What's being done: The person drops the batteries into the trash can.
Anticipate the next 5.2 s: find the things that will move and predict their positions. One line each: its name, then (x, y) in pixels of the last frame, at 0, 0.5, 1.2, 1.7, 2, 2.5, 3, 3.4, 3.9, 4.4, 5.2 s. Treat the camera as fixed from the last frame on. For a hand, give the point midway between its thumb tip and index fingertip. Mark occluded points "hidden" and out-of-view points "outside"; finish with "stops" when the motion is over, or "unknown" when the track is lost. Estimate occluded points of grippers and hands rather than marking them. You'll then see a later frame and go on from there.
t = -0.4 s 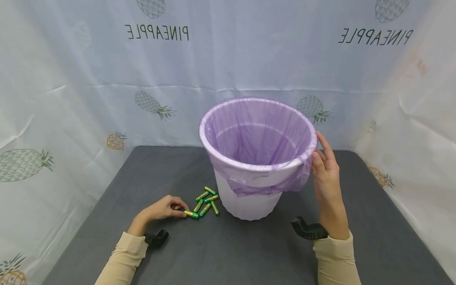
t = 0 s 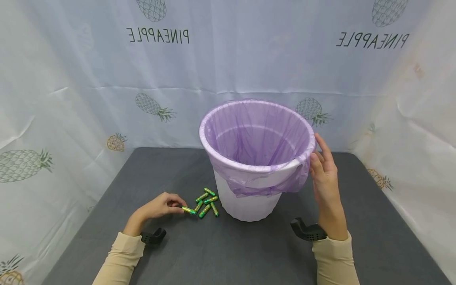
green and yellow battery: (189, 211) (190, 192) (190, 166) (189, 154) (188, 145) (200, 135) (210, 138) (212, 142) hidden hidden hidden
left hand: (183, 213) (184, 195) (183, 169) (181, 159) (179, 148) (191, 140) (202, 140) (206, 139) (195, 146) (188, 165) (193, 187)

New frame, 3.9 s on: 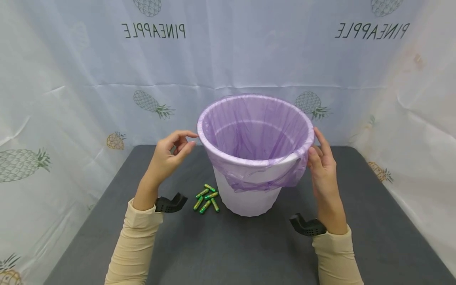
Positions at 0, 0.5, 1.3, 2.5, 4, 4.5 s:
green and yellow battery: (198, 203) (198, 203) (198, 203) (198, 203) (196, 201) (197, 187)
left hand: (193, 143) (187, 162) (193, 183) (197, 205) (196, 205) (196, 191)

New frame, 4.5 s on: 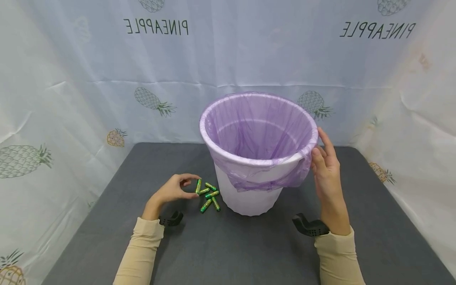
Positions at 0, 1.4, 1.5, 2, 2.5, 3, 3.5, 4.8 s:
green and yellow battery: (199, 186) (192, 146) (192, 143) (194, 135) (203, 126) (206, 125) hidden hidden
left hand: (198, 190) (192, 150) (191, 147) (193, 139) (203, 130) (205, 128) (205, 128) (193, 160)

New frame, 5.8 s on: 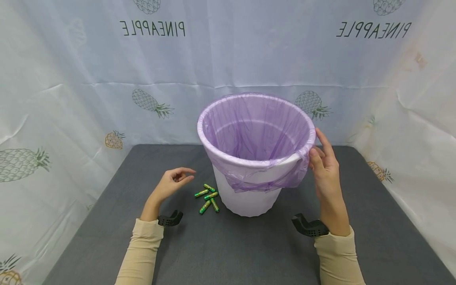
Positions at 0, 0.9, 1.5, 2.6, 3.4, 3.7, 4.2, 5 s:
green and yellow battery: (201, 193) (201, 193) (201, 193) (198, 188) (193, 174) (190, 169) (188, 156) (183, 137)
left hand: (192, 178) (196, 193) (196, 199) (192, 193) (187, 180) (184, 174) (182, 161) (175, 143)

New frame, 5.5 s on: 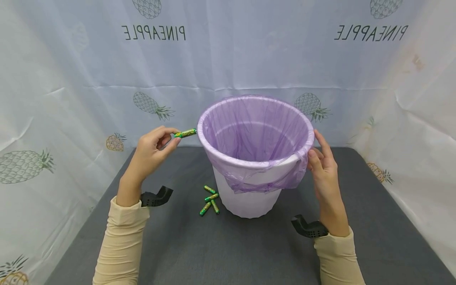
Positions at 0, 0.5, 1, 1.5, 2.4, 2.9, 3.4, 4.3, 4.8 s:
green and yellow battery: (185, 134) (197, 131) (206, 132) hidden hidden hidden hidden hidden hidden
left hand: (177, 140) (188, 137) (198, 137) (203, 135) (190, 148) (186, 160) (187, 165) (192, 175) (201, 185)
right hand: (315, 141) (315, 141) (315, 141) (314, 141) (315, 142) (315, 140) (314, 140) (309, 129) (308, 130)

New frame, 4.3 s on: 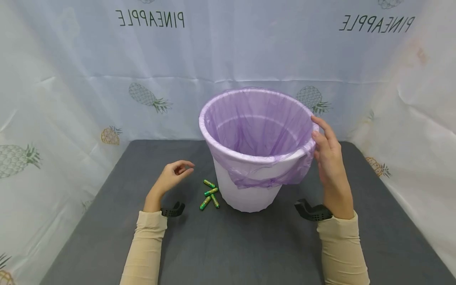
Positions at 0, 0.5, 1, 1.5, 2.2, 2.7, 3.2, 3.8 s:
green and yellow battery: (209, 184) (209, 184) (209, 184) (209, 185) (202, 171) (195, 161) (194, 148) (190, 137)
left hand: (192, 170) (201, 180) (205, 183) (204, 186) (195, 175) (189, 166) (186, 155) (181, 143)

